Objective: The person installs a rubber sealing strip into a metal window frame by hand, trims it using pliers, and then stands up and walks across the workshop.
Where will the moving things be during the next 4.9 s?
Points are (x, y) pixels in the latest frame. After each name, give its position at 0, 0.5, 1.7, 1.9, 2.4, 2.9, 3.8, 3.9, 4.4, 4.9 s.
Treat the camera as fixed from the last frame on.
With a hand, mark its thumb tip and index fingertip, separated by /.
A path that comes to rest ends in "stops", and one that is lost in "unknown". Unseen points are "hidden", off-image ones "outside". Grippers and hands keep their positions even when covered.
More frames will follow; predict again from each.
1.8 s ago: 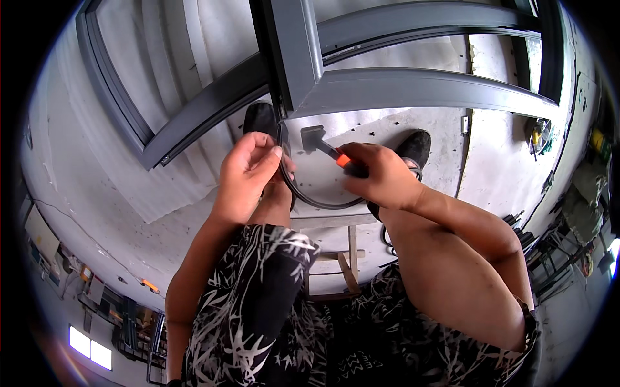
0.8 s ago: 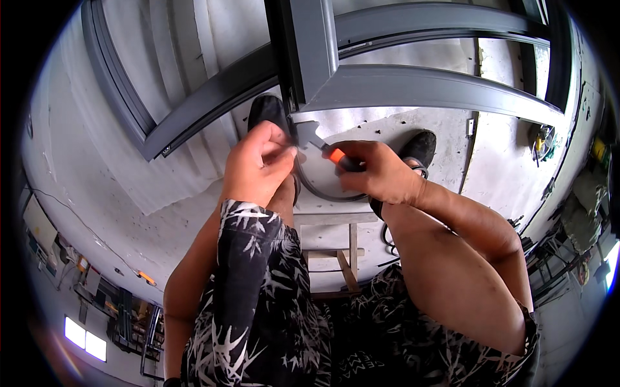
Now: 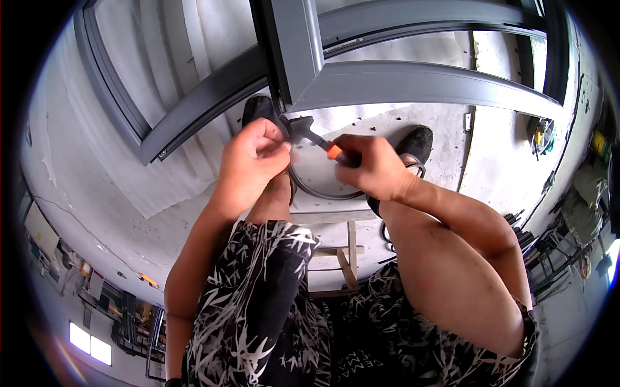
orange-handled cutting pliers: (333, 151) (372, 142) (372, 131) stops
black rubber sealing strip: (315, 193) (315, 196) (323, 197) (320, 199) (329, 162) (329, 131) (328, 110) (327, 110) (329, 109) (339, 107)
left hand: (286, 147)/(284, 145) (271, 146)/(274, 146) (280, 151)/(288, 142) (276, 155)/(283, 142) (281, 149)/(283, 145) (283, 121)/(292, 118) (286, 110)/(296, 109) (290, 111)/(298, 110) (294, 107)/(298, 104) (313, 103)/(318, 103)
right hand: (342, 171)/(338, 156) (372, 162)/(367, 151) (298, 155)/(300, 129) (288, 147)/(297, 131) (330, 198)/(338, 184) (366, 147)/(353, 123) (369, 129)/(357, 107) stops

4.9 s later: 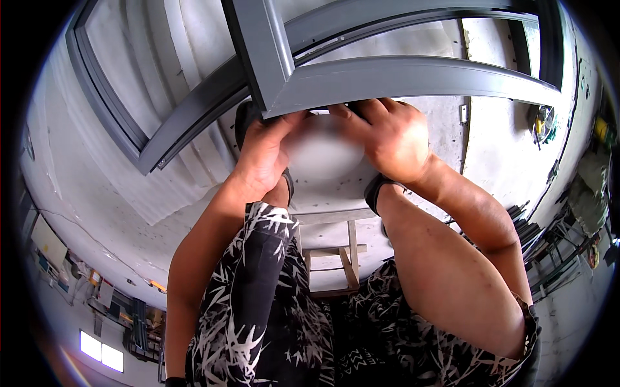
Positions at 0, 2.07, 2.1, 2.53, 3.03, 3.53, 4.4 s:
black rubber sealing strip: (322, 108) (333, 89) (332, 89) (338, 84) (344, 83) (343, 83) (339, 83)
left hand: (296, 106)/(302, 106) (256, 92)/(271, 87) (257, 91)/(271, 86) (266, 89)/(283, 88) (283, 86)/(297, 83) (281, 87)/(295, 83) (255, 93)/(267, 89)
right hand: (357, 128)/(336, 103) (409, 107)/(408, 92) (409, 106)/(407, 91) (411, 98)/(410, 81) (413, 97)/(414, 83) stops

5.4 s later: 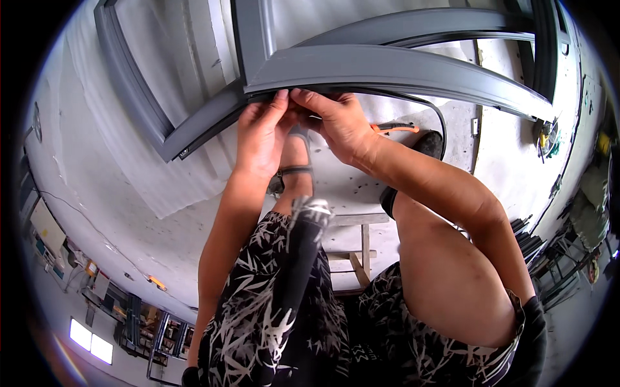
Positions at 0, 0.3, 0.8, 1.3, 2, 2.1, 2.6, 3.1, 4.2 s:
left hand: (283, 92)/(291, 92) (280, 90)/(291, 100) (273, 91)/(284, 94) (286, 94)/(293, 94) (266, 95)/(275, 100) (277, 92)/(283, 96) (288, 91)/(296, 95) (288, 106)/(294, 106) (273, 103)/(288, 107)
right hand: (299, 90)/(297, 93) (299, 92)/(296, 97) (308, 91)/(305, 93) (305, 95)/(303, 98) (301, 90)/(300, 94) (299, 91)/(298, 95) (306, 91)/(300, 93) (310, 107)/(306, 108) (316, 122)/(321, 125)

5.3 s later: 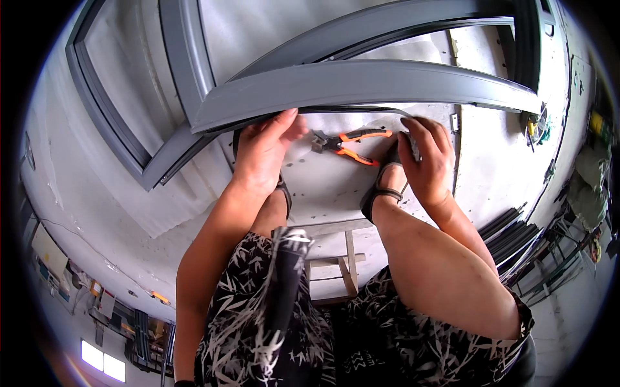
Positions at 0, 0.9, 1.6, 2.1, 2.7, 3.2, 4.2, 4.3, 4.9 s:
orange-handled cutting pliers: (347, 144) (347, 144) (347, 144) (347, 144) (347, 144) (349, 148) (373, 161) (373, 161) (446, 149)
black rubber sealing strip: (344, 109) (393, 108) (404, 100) (414, 104) (315, 110) (361, 126) (291, 120) (291, 120) (391, 140)
left hand: (290, 112)/(296, 110) (279, 107)/(285, 104) (357, 111)/(357, 112) (375, 121)/(375, 110) (378, 146)/(380, 141) (352, 130)/(351, 133) (340, 159)/(342, 157) (341, 159)/(341, 157) (392, 147)/(394, 136)
right hand: (405, 136)/(407, 120) (469, 132)/(471, 116) (442, 119)/(444, 111) (440, 126)/(444, 120) (412, 172)/(417, 159) (348, 155)/(342, 142) (370, 170)/(374, 155) (370, 170)/(375, 157) (375, 189)/(384, 148)

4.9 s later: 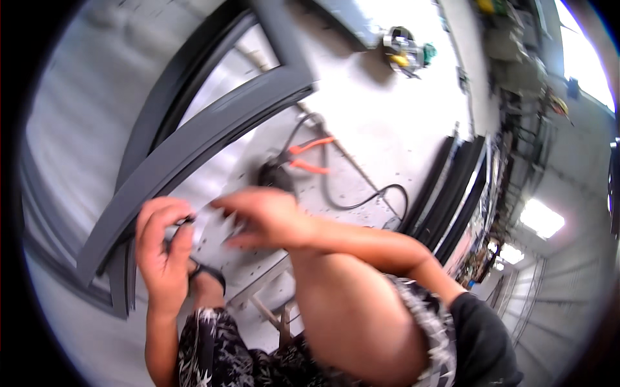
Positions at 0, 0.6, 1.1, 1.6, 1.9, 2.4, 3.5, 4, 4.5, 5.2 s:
black rubber sealing strip: (184, 222) (179, 203) (174, 195) (178, 187) (181, 182) (187, 179) (175, 184) (180, 185) (175, 200) (161, 198)
left hand: (187, 227)/(186, 216) (158, 234)/(156, 220) (160, 223)/(157, 212) (167, 216)/(163, 205) (166, 217)/(163, 207) (169, 215)/(165, 204) (162, 213)/(158, 202) (168, 211)/(160, 199) (137, 212)/(110, 194) (147, 222)/(148, 218)
right hand: (234, 245)/(219, 209) (203, 177)/(196, 183) (206, 156)/(204, 175) (209, 149)/(209, 171) (209, 151)/(209, 169) (213, 153)/(215, 163) (209, 149)/(208, 155) (215, 146)/(214, 162) (214, 147)/(212, 152) (194, 166)/(191, 169)

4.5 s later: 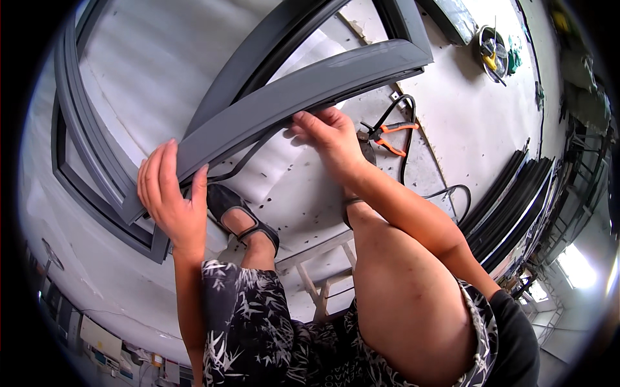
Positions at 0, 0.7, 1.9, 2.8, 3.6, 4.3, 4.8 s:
black rubber sealing strip: (247, 159) (235, 153) (224, 158) (204, 169) (210, 164) (240, 147) (260, 137)
left hand: (201, 164)/(174, 142) (210, 177)/(213, 173) (210, 165)/(210, 163) (183, 189)/(185, 182) (183, 183)/(187, 177) stops
right hand: (301, 110)/(296, 115) (276, 126)/(271, 129) (233, 151)/(230, 152) (215, 160)/(212, 160) (200, 172)/(199, 171) (300, 110)/(301, 113) (338, 97)/(335, 106)

